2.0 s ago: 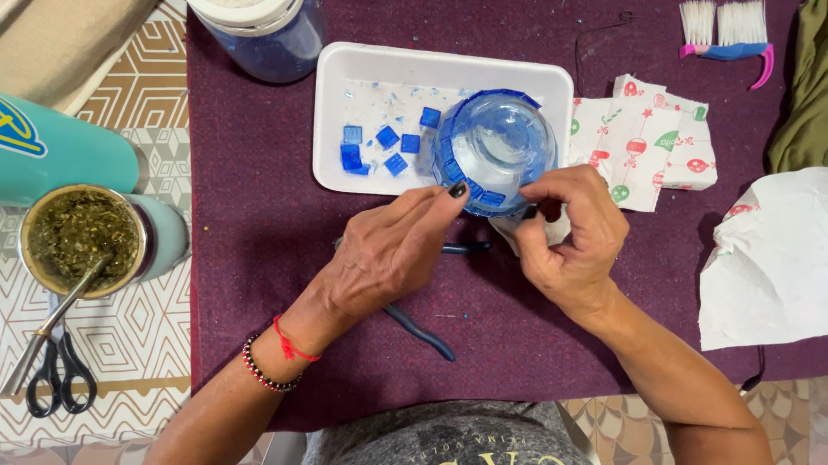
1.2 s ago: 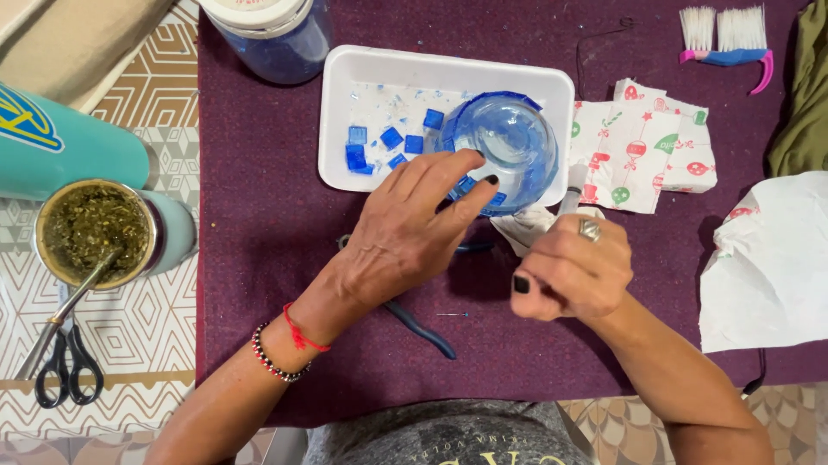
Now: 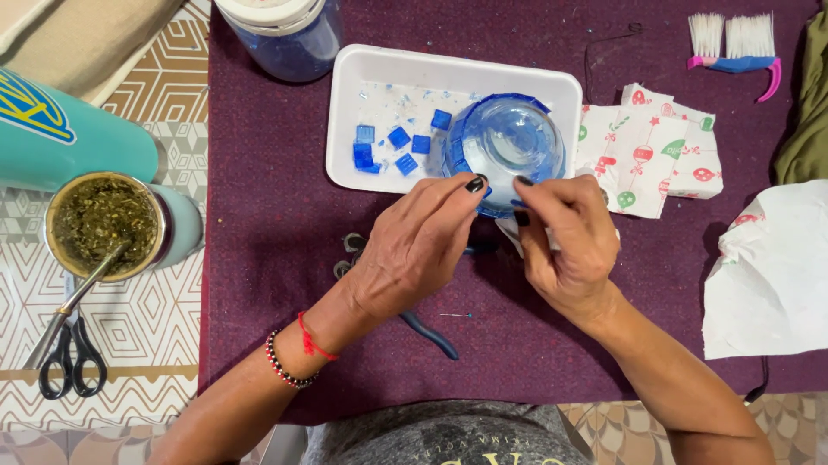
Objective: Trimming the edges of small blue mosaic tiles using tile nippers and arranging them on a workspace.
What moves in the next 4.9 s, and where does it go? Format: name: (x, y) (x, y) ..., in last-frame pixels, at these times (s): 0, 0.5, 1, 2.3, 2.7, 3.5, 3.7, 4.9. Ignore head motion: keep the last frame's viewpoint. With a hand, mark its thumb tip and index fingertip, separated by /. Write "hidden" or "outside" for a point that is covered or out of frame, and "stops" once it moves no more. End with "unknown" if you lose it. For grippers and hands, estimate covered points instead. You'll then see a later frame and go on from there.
clear plastic syringe: hidden hidden hidden (574, 211) (578, 233) (575, 242) (672, 206) (490, 271)
small blue glass tile: (516, 203) (509, 199) (499, 196) (486, 193) (484, 191) hidden hidden hidden
left hand: (466, 205)/(486, 180) (459, 205)/(486, 180) (463, 214)/(493, 189) (485, 195)/(511, 188) (487, 196)/(501, 198) (454, 203)/(475, 193) (453, 196)/(465, 191) (440, 196)/(451, 190)
right hand: (528, 203)/(514, 194) (512, 205)/(513, 206) (505, 198)/(514, 186) (523, 261)/(532, 264) (616, 172)/(600, 156) (581, 222)/(577, 206) (627, 213)/(633, 183) (468, 351)/(473, 310)

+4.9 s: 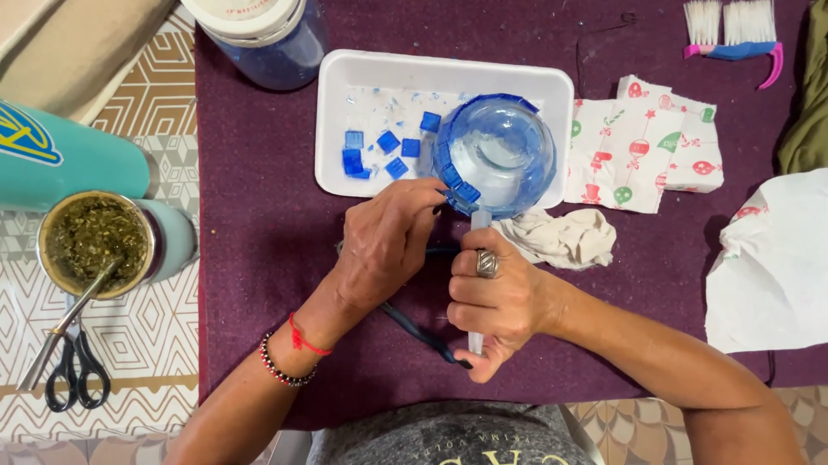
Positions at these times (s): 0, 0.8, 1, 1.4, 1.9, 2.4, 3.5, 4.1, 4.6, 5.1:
clear plastic syringe: (479, 278) (481, 281) (481, 291) (531, 276) hidden hidden (545, 250) stops
small blue glass tile: hidden (440, 198) (447, 208) (462, 228) (480, 228) (482, 215) (484, 206) stops
left hand: (427, 204)/(437, 198) (432, 205)/(434, 191) (431, 208)/(442, 197) (458, 214)/(472, 217) (465, 229)/(451, 247) (464, 217)/(437, 225) (453, 230)/(478, 218) (451, 225)/(469, 219) (472, 250)/(483, 241) (473, 249)/(486, 230)
right hand: (458, 359)/(465, 316) (457, 360)/(461, 317) (450, 405)/(458, 326) (498, 302)/(518, 277) (496, 237)/(497, 230) (510, 214)/(515, 210) (499, 196)/(505, 202) (531, 199)/(528, 192) (507, 208)/(506, 209) (504, 204)/(502, 207)

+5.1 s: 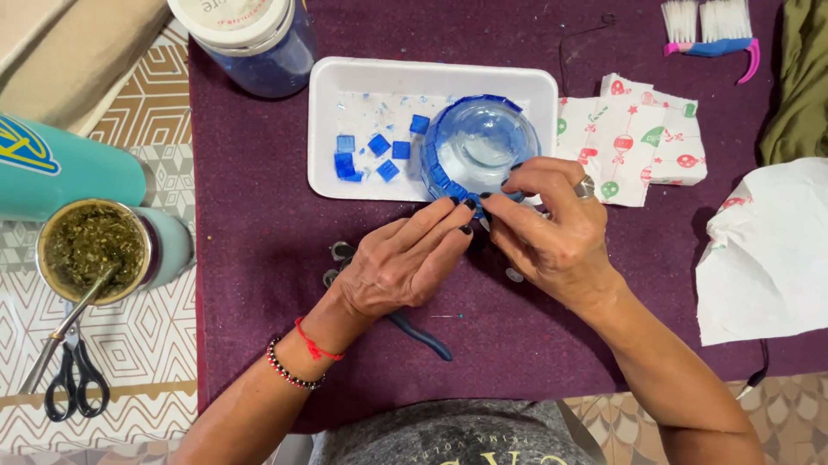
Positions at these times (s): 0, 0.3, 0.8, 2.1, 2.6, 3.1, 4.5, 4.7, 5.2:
glass bowl with blue mosaic: (481, 155) (481, 155) (481, 155) (481, 155) (485, 154) (477, 156) (468, 147) (469, 151) (444, 130)
small blue glass tile: (475, 200) (475, 199) (474, 198) (480, 197) (475, 196) (459, 195) (446, 185) (451, 191) (453, 191)
single festive printed napkin: (609, 147) (609, 147) (609, 147) (607, 145) (606, 138) (609, 144) (682, 191) (688, 217) (688, 217)
left hand: (461, 243)/(474, 224) (463, 240)/(471, 229) (465, 240)/(474, 228) (465, 216)/(409, 122) (488, 216)/(440, 104) (474, 222)/(411, 80) (479, 213)/(396, 76) (481, 216)/(401, 80) (460, 189)/(337, 54)
right hand: (491, 198)/(490, 201) (495, 201)/(489, 201) (491, 199)/(488, 200) (568, 178)/(558, 138) (586, 179)/(576, 141) (570, 179)/(587, 148) (621, 191)/(624, 186) (596, 143)/(615, 113) (681, 136)/(699, 103)

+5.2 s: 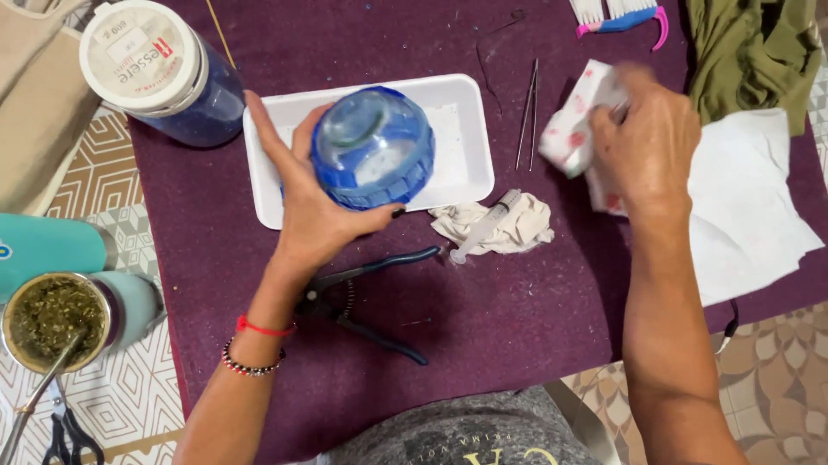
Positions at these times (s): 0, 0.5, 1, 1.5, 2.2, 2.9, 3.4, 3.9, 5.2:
glass bowl with blue mosaic: (371, 147) (327, 126) (398, 161) (399, 160) (399, 160) (399, 160) (397, 161) (395, 166) (388, 167)
stack of festive printed napkins: (581, 119) (557, 142) stops
metal tweezers: (528, 116) (514, 110) (451, 99) (457, 179) stops
long wooden skewer: (220, 32) (220, 32) hidden hidden hidden (506, 167) (503, 209) (498, 165) (479, 255)
left hand: (400, 199)/(250, 97) (373, 176)/(180, 91) (433, 226)/(326, 122) (291, 60)/(283, 20) (281, 3)/outside (423, 206)/(367, 133) (442, 231)/(339, 124) (428, 228)/(325, 116) (435, 217)/(335, 133)
right hand: (605, 110)/(614, 77) (521, 139)/(551, 88) (502, 126)/(488, 102) (470, 145)/(452, 116) (448, 126)/(423, 107) (487, 157)/(443, 159) (470, 174)/(495, 169) (466, 188)/(461, 183) (424, 215)/(436, 215)

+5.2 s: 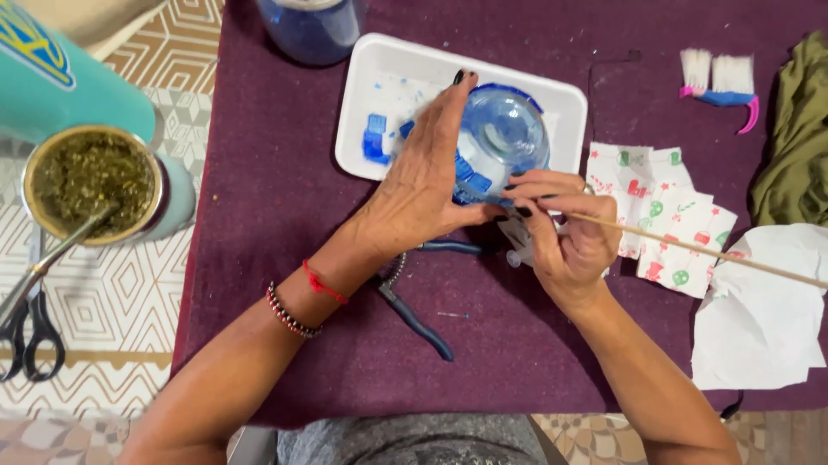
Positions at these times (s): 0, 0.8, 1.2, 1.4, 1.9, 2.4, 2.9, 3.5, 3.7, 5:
long wooden skewer: (666, 240) (646, 141) (479, 180) (484, 181) (624, 192) (659, 279) (648, 246) (635, 247) (633, 247) (610, 298)
left hand: (513, 211)/(469, 87) (517, 238)/(460, 75) (469, 199)/(466, 95) (457, 193)/(463, 100) (451, 136)/(448, 136) (506, 235)/(471, 79) (498, 225)/(477, 70) (499, 214)/(468, 67) stops
right hand: (525, 201)/(544, 203) (577, 207)/(573, 175) (558, 212)/(546, 195) (569, 205)/(554, 188) (644, 241)/(687, 187) (560, 214)/(556, 202) (540, 212)/(555, 206) (524, 214)/(541, 209) (524, 213)/(539, 209) (518, 224)/(523, 224)

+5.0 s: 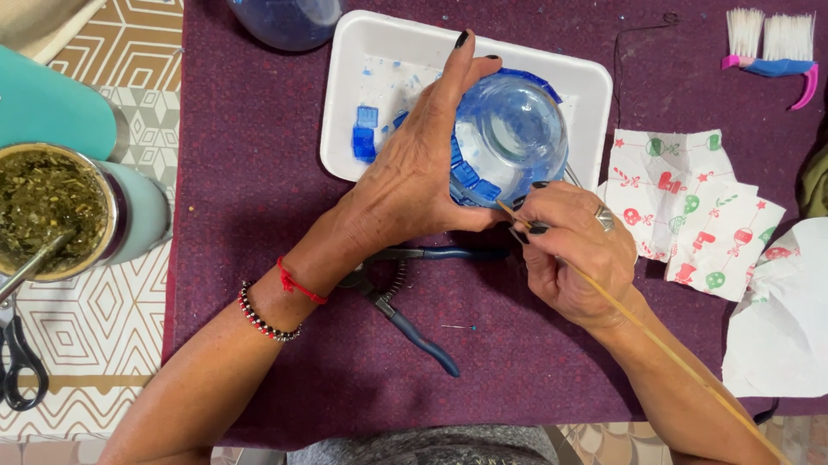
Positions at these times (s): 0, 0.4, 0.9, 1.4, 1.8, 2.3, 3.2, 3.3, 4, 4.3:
long wooden skewer: (640, 329) (642, 331) (641, 331) (642, 327) (644, 329) (645, 330) (644, 332) (644, 332) (671, 269) (667, 280)
right hand: (531, 237)/(536, 238) (530, 236)/(537, 239) (531, 235)/(538, 239) (533, 234)/(537, 240) (534, 234)/(539, 240) (536, 228)/(540, 239) (537, 232)/(544, 242) (537, 233)/(544, 240) (555, 225)/(579, 228) (544, 234)/(565, 230)

